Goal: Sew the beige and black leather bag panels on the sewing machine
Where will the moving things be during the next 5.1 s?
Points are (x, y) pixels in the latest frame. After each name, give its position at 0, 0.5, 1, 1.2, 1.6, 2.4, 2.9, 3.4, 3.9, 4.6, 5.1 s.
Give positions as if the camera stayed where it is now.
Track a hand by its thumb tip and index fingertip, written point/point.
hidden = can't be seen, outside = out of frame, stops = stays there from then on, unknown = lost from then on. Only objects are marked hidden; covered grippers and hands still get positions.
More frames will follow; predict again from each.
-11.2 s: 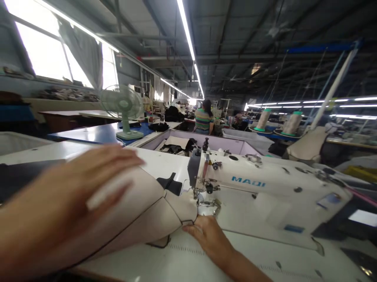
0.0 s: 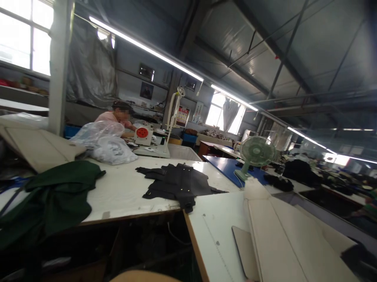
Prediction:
left hand: outside/(268, 276) outside outside outside outside outside unknown

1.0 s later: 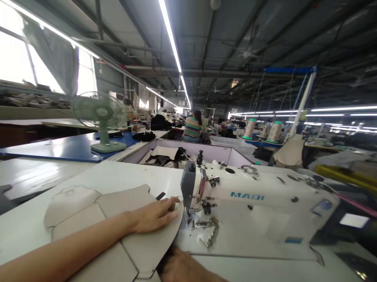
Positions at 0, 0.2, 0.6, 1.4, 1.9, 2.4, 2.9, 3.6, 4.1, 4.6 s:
beige and black leather bag panel: (115, 231) (111, 234) (98, 243) (111, 244) (130, 228) (133, 222) (131, 229) (130, 223) (131, 221) (131, 226)
left hand: (176, 213)/(179, 204) (171, 201)/(172, 204) (160, 226)/(170, 219) (170, 239)/(176, 239) unknown
right hand: outside/(149, 276) outside outside/(161, 279) (176, 274)/(167, 276) (186, 251)/(175, 251) (186, 251)/(181, 258) (190, 250)/(180, 252) (193, 246)/(181, 245) (192, 248)/(180, 246) (191, 253)/(183, 248)

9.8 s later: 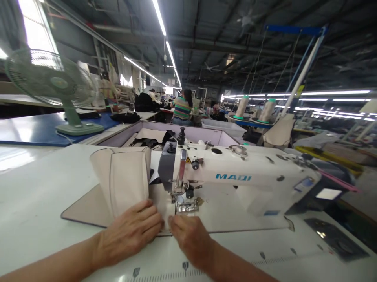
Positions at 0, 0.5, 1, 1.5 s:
beige and black leather bag panel: (123, 192) (133, 189) (137, 182) (140, 180)
left hand: (160, 227)/(157, 232) (169, 235)/(158, 243) (170, 220)/(162, 223) (169, 209)/(168, 213)

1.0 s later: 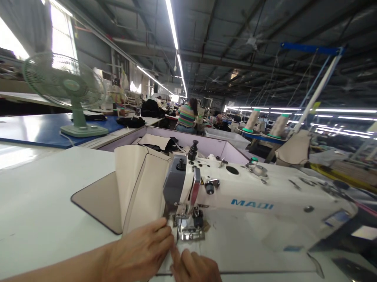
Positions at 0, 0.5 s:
left hand: (170, 249)/(161, 252) (170, 233)/(168, 237)

